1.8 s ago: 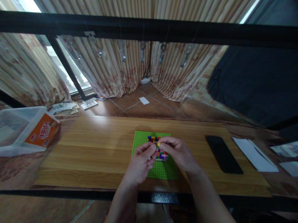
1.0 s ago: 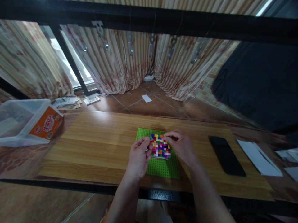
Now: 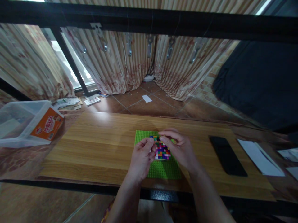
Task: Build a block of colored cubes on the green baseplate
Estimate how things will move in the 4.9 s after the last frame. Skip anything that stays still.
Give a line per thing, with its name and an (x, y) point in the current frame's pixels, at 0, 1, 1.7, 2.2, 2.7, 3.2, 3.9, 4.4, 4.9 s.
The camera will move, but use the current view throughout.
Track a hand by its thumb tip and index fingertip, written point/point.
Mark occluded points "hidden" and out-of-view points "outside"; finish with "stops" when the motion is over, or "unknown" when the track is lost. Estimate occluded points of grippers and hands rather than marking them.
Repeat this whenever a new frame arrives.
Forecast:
left hand: (156, 138)/(153, 146) (150, 136)/(150, 142) (151, 136)/(150, 143) (154, 137)/(155, 144) (152, 136)/(155, 144) (147, 142)/(151, 140) (152, 139)/(152, 141) (149, 135)/(154, 142) (151, 137)/(151, 148)
right hand: (162, 138)/(157, 136) (166, 138)/(164, 139) (163, 139)/(163, 139) (165, 137)/(161, 136) (169, 137)/(167, 137) (169, 138)/(168, 139) (167, 138)/(166, 140) (169, 137)/(167, 135) (153, 143)/(146, 141)

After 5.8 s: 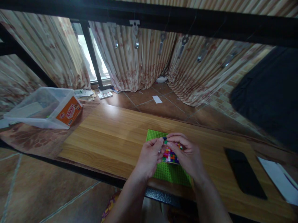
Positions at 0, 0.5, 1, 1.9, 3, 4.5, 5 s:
left hand: (165, 138)/(163, 146) (158, 136)/(161, 141) (163, 140)/(166, 148) (164, 141)/(166, 150) (159, 135)/(163, 142) unknown
right hand: (170, 142)/(167, 142) (167, 141)/(165, 141) (165, 140)/(165, 136) (164, 139)/(163, 137) (162, 145)/(159, 145) (167, 140)/(167, 139) (165, 140)/(165, 139)

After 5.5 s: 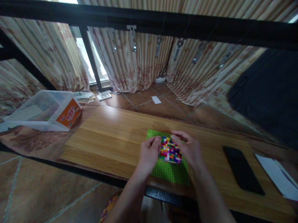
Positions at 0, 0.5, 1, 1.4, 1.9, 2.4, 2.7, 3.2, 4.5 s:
left hand: (160, 139)/(163, 140) (148, 133)/(155, 130) (149, 133)/(155, 132) (166, 138)/(164, 146) (161, 137)/(159, 144) (161, 137)/(159, 145) (163, 138)/(159, 145) (162, 138)/(159, 145) (165, 138)/(163, 145)
right hand: (172, 136)/(171, 133) (162, 147)/(159, 146) (159, 146)/(156, 144) (166, 144)/(162, 136) (174, 141)/(172, 140) (172, 142)/(167, 136) (169, 140)/(166, 133) (175, 137)/(174, 132) (168, 139)/(161, 136)

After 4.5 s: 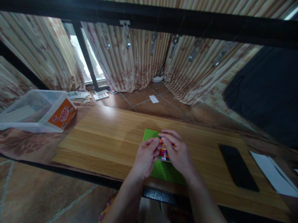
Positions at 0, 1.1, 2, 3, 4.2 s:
handful of small colored cubes: hidden (146, 145) (151, 145) (155, 147) (146, 147)
left hand: (161, 138)/(159, 145) (145, 137)/(149, 132) (145, 133)/(155, 130) (146, 132)/(161, 131) (145, 137)/(149, 136)
right hand: (164, 139)/(158, 136) (167, 141)/(166, 140) (165, 141)/(165, 137) (163, 142)/(162, 141) (173, 140)/(171, 137)

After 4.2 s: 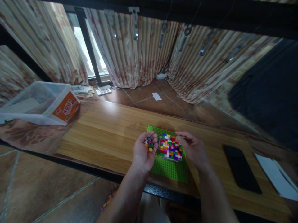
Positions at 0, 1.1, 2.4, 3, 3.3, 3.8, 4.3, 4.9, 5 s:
handful of small colored cubes: (149, 144) (150, 144) (151, 144) (158, 146) (161, 148) (155, 145) (147, 143) (152, 144) (154, 144)
left hand: (148, 133)/(152, 133) (151, 134)/(153, 134) (149, 133)/(154, 133) (151, 130)/(166, 131) (153, 130)/(167, 132) (148, 128)/(162, 130) (143, 129)/(152, 128) (146, 128)/(158, 128) (148, 129)/(160, 128)
right hand: (177, 137)/(175, 135) (181, 138)/(177, 137) (174, 135)/(172, 134) (176, 135)/(173, 133) (169, 140)/(162, 136) (179, 138)/(175, 135) (173, 139)/(173, 138) (172, 138)/(172, 135) (172, 138)/(172, 135)

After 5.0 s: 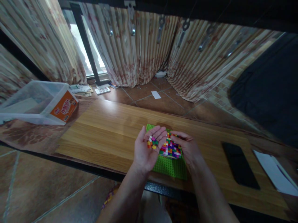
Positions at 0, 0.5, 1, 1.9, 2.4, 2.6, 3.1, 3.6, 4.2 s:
small green cube: hidden (155, 142) (156, 141) (170, 139) (176, 138) (173, 137) hidden hidden hidden
left hand: (146, 127)/(158, 126) (146, 127)/(158, 127) (142, 126)/(158, 124) (140, 127)/(150, 124) (141, 127)/(151, 125) (141, 127)/(151, 125) (141, 127)/(151, 125) (142, 127)/(151, 125) (143, 126)/(156, 125)
right hand: (170, 136)/(171, 133) (176, 134)/(175, 131) (159, 146)/(157, 142) (181, 136)/(180, 134) (177, 138)/(175, 137) (175, 138)/(173, 139) (180, 135)/(178, 136) (173, 136)/(171, 134) (176, 133)/(175, 130)

